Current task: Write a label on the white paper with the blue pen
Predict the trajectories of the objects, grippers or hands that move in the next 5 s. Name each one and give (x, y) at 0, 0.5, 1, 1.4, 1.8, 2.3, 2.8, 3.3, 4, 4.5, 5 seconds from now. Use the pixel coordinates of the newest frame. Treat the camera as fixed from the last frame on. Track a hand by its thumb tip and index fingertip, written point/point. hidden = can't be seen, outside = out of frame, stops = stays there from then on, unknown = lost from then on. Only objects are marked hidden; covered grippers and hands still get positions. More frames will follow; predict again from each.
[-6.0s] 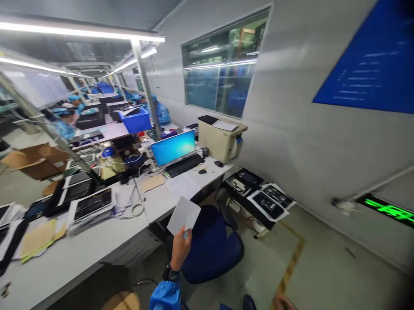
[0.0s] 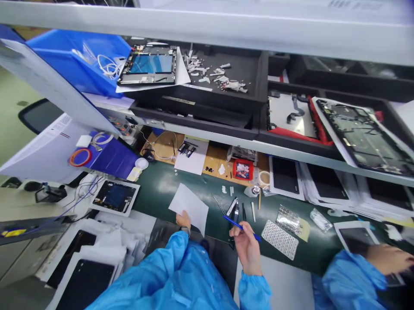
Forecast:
blue pen: (242, 228) (240, 226) (227, 222) (243, 222) (233, 233) (227, 240) (225, 242) (234, 253) (270, 286) (248, 250) (205, 222)
blue pen cap: (227, 219) (225, 220) (212, 225) (184, 225) (195, 238) (205, 239) (239, 229) (231, 243) (243, 245) (186, 207) (182, 227)
right hand: (244, 225)/(240, 226) (240, 223)/(232, 221) (221, 220)/(217, 220) (239, 216)/(234, 219) (227, 228)/(223, 230) (215, 236)/(212, 238) (216, 239)/(211, 242) (228, 247)/(228, 253) (267, 283)/(256, 284) (246, 242)/(245, 238) (199, 224)/(203, 216)

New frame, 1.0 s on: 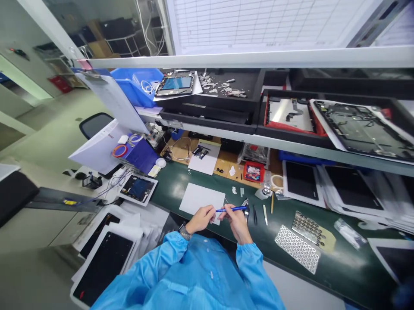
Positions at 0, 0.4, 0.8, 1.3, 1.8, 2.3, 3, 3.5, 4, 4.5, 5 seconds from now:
blue pen: (233, 209) (247, 205) (235, 210) (229, 214) (228, 218) (237, 232) (264, 249) (253, 236) (214, 219) (206, 205) (202, 203)
blue pen cap: (219, 211) (194, 207) (202, 214) (211, 213) (241, 207) (234, 223) (242, 213) (197, 200) (192, 221) (192, 217) (192, 211)
left hand: (216, 208)/(214, 219) (198, 197)/(197, 207) (206, 207)/(206, 215) (209, 212)/(209, 221) (216, 206)/(221, 206) (242, 232)/(233, 231) (242, 208)/(239, 211) (197, 196)/(197, 200) (191, 217)/(192, 221) (190, 215)/(192, 217) (191, 209)/(191, 211)
right hand: (226, 205)/(224, 209) (242, 199)/(239, 205) (230, 204)/(227, 209) (218, 208)/(217, 214) (220, 211)/(216, 220) (232, 229)/(232, 235) (261, 243)/(253, 251) (250, 228)/(251, 227) (208, 219)/(212, 214) (203, 198)/(203, 198) (197, 200)/(198, 200)

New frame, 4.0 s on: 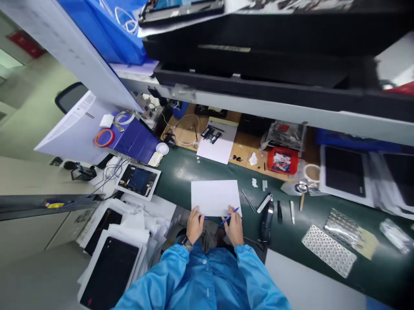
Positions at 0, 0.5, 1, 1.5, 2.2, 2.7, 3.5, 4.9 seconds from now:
blue pen: (230, 216) (221, 202) (215, 198) (214, 201) (212, 201) (213, 202) (213, 202) (218, 199)
blue pen cap: (204, 218) (203, 213) (203, 207) (198, 200) stops
left hand: (202, 214)/(203, 217) (201, 212)/(203, 213) (201, 205)/(202, 207) (197, 197)/(198, 201) stops
right hand: (223, 217)/(227, 210) (218, 195)/(215, 193) (209, 194)/(209, 194) (206, 195)/(210, 198) (205, 196)/(208, 200) (206, 198)/(209, 201) (207, 196)/(209, 199) (211, 195)/(215, 197)

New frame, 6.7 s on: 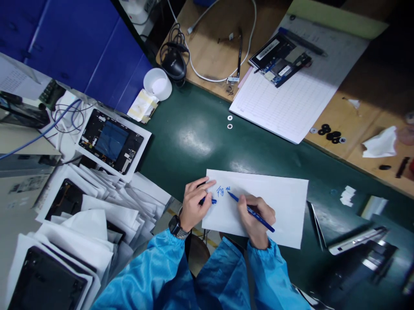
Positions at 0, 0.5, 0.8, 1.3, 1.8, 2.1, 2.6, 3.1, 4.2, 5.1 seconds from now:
blue pen: (251, 211) (249, 215) (251, 215) (254, 215) (268, 214) (262, 210) (259, 210) (257, 211) (261, 213) (262, 215)
right hand: (240, 198)/(243, 205) (238, 200)/(242, 207) (240, 200)/(244, 209) (243, 200)/(246, 209) (252, 202)/(262, 206) (248, 197)/(254, 204) (245, 198)/(251, 205) (246, 200)/(251, 206) (249, 200)/(254, 207) (251, 201)/(254, 209)

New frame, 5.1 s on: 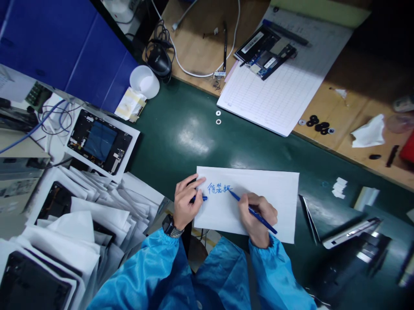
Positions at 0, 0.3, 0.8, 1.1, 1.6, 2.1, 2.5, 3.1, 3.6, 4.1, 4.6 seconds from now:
blue pen: (252, 211) (250, 211) (254, 212) (272, 210) (264, 207) (261, 208) (261, 207) (262, 211) (258, 211) (261, 214) (264, 214)
right hand: (241, 197)/(245, 205) (238, 198)/(243, 206) (242, 198)/(246, 208) (259, 194)/(263, 206) (249, 194)/(255, 201) (247, 194)/(252, 201) (248, 194)/(254, 202) (252, 195)/(255, 204) (247, 197)/(251, 205) (249, 198)/(253, 207) (252, 198)/(255, 207)

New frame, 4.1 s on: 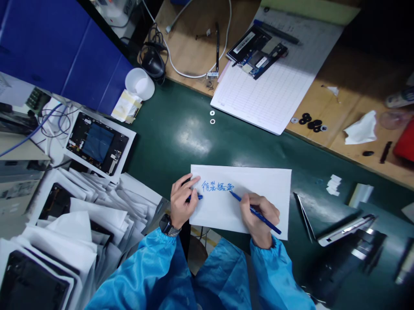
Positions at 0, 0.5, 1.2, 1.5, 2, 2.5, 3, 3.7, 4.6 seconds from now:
blue pen: (255, 212) (258, 213) (265, 207) (263, 209) (267, 213) (315, 236) hidden hidden outside
blue pen cap: (198, 197) (198, 197) (198, 196) (198, 196) (198, 196) (192, 201) hidden hidden outside
left hand: (194, 190)/(196, 199) (195, 190)/(196, 199) (195, 190)/(196, 199) (195, 190)/(195, 198) (194, 190)/(195, 198) (189, 199)/(190, 204) unknown
right hand: (244, 197)/(247, 206) (247, 197)/(250, 205) (251, 194)/(256, 201) (251, 196)/(255, 203) (254, 197)/(258, 207) (302, 213)/(287, 212) unknown

